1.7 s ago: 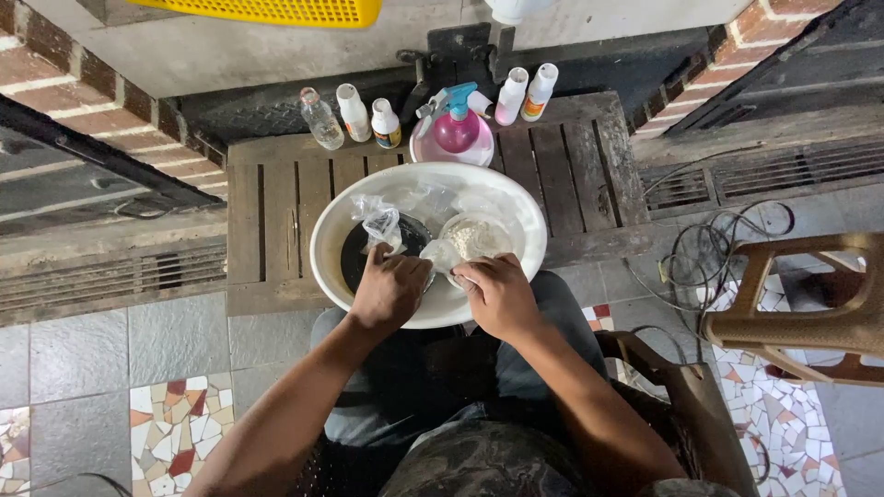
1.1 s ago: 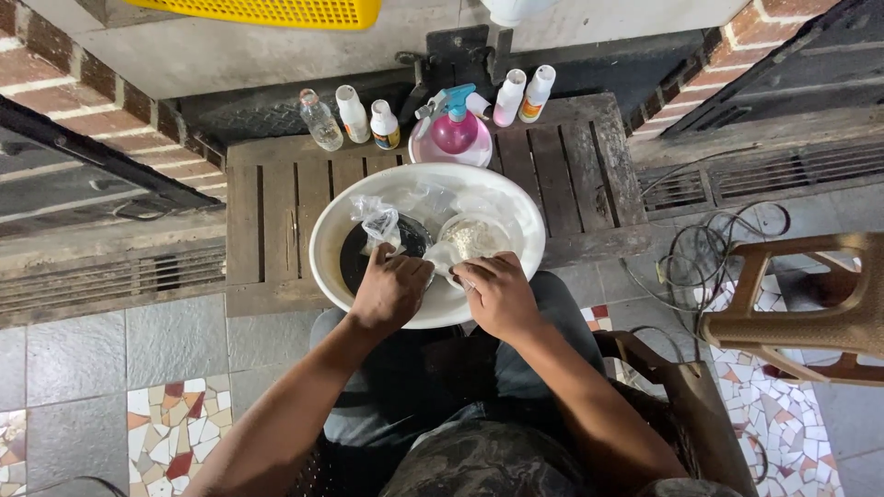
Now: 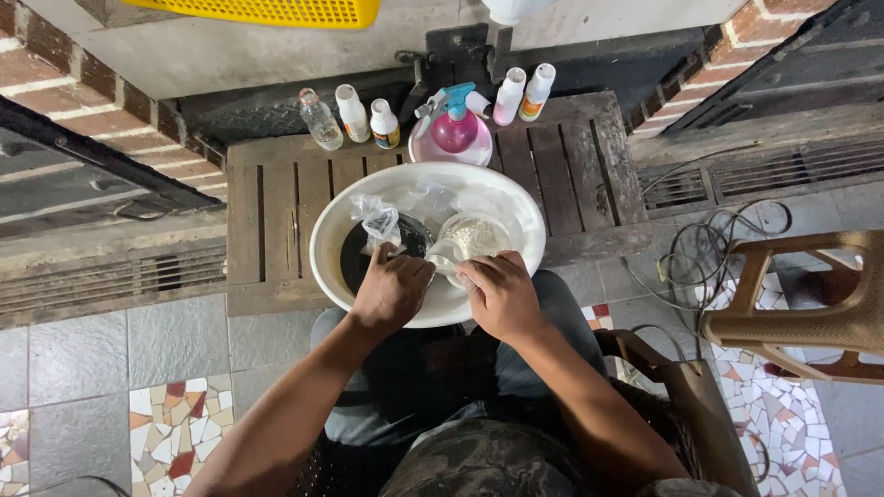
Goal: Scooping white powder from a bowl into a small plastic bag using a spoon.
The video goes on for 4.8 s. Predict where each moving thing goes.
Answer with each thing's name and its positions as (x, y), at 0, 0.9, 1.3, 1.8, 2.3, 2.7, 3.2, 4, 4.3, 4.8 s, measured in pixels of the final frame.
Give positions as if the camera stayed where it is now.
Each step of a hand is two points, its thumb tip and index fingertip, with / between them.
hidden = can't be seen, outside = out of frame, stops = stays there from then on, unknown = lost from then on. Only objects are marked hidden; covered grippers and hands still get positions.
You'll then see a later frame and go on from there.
right hand: (461, 271)/(456, 271) (522, 253)/(521, 247) (514, 250)/(512, 243) (512, 249)/(509, 242) (511, 248)/(508, 241) (514, 250)/(511, 243) (519, 251)/(517, 244) stops

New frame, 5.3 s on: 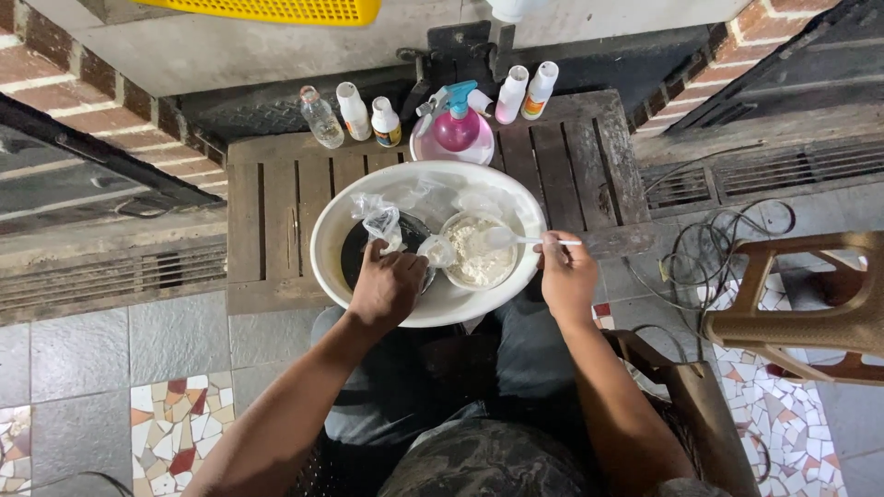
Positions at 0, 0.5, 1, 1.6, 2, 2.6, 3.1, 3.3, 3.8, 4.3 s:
white plastic spoon: (522, 240) (474, 251) (508, 237) (486, 246) (483, 242) (481, 248) (497, 240) (495, 243) (488, 245) (487, 247)
right hand: (551, 239)/(545, 236) (485, 255)/(481, 250) (522, 244)/(518, 240) (502, 258)/(488, 250) (495, 248)/(483, 244) (492, 259)/(478, 256) (515, 246)/(506, 237) (513, 247)/(503, 240) (504, 249)/(496, 242) (501, 252)/(496, 242)

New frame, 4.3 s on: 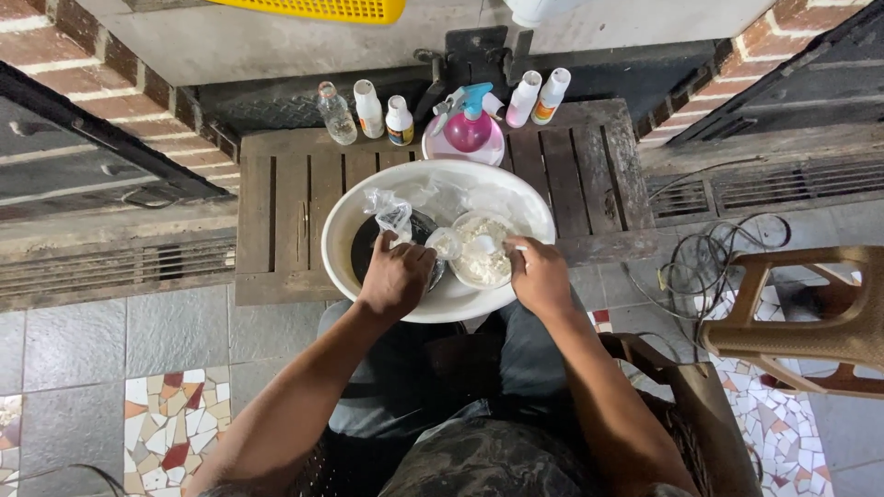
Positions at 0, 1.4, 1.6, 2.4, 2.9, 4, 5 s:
white plastic spoon: (496, 246) (519, 235) (519, 236) (536, 235) (495, 250) (515, 238) (511, 219)
right hand: (510, 251)/(505, 241) (534, 234)/(530, 231) (529, 236)/(528, 233) (557, 234)/(553, 233) (515, 245)/(508, 244) (531, 238)/(526, 235) (533, 209)/(525, 212)

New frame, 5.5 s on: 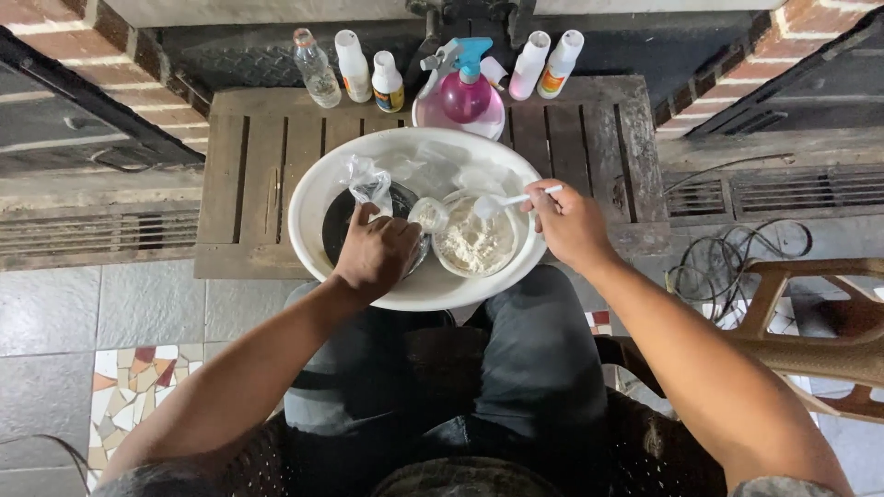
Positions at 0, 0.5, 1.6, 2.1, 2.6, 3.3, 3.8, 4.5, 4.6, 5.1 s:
white plastic spoon: (511, 200) (504, 202) (514, 198) (491, 204) (504, 201) (496, 207) (495, 209) (507, 205) stops
right hand: (534, 189)/(523, 197) (522, 191)/(515, 195) (531, 186)/(523, 193) (518, 188)/(506, 195) (521, 195)/(516, 194) (511, 200)/(504, 199) (508, 202)/(503, 198) (522, 197)/(515, 200) (523, 190)/(519, 192) (522, 196)/(517, 198)

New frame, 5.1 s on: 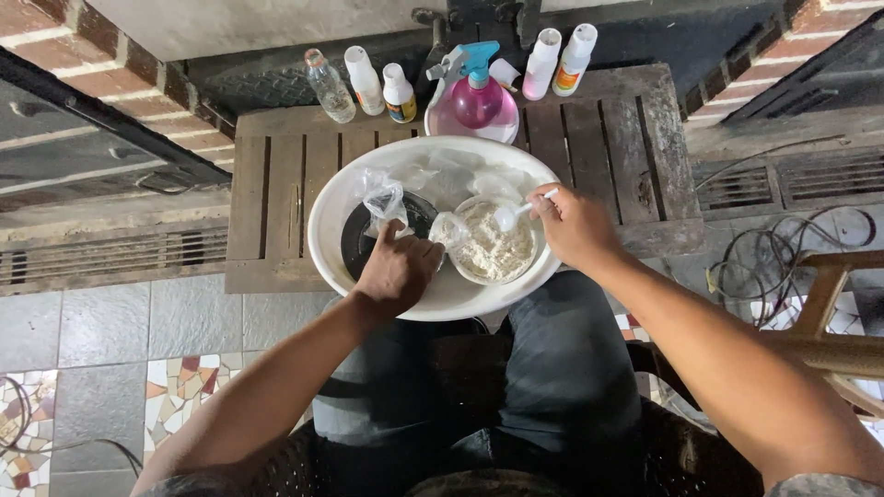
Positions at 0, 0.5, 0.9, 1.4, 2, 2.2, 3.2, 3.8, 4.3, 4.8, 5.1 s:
white plastic spoon: (524, 208) (531, 202) (488, 217) (518, 211) (511, 215) (494, 227) (518, 217) stops
right hand: (536, 200)/(531, 203) (555, 186)/(545, 192) (508, 216)/(499, 212) (531, 204)/(526, 205) (527, 208)/(526, 208) (509, 226)/(505, 222) (529, 211)/(526, 208) (531, 213)/(527, 205) (526, 217)/(515, 208) stops

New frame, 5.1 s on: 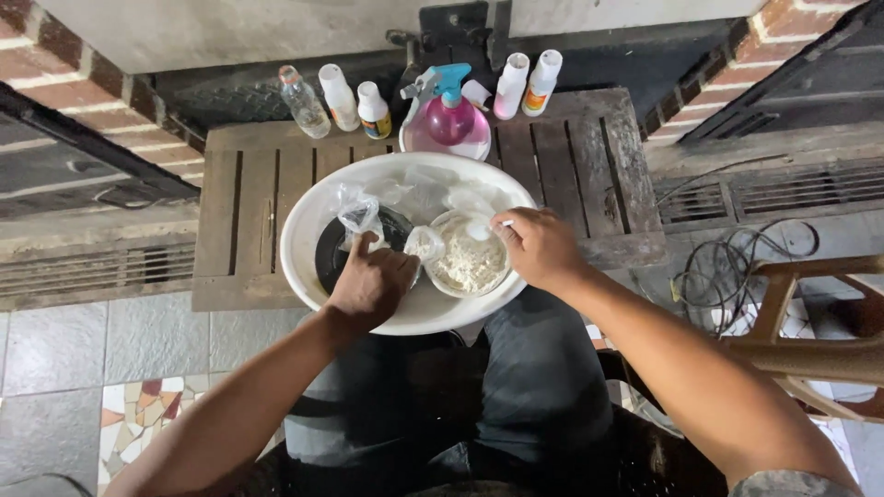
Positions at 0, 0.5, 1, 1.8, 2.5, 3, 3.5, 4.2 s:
right hand: (499, 227)/(493, 219) (501, 224)/(497, 218) (504, 218)/(498, 220) (504, 214)/(499, 216) (511, 211)/(508, 209) (504, 214)/(499, 215) (517, 196)/(507, 206) (505, 216)/(501, 209)

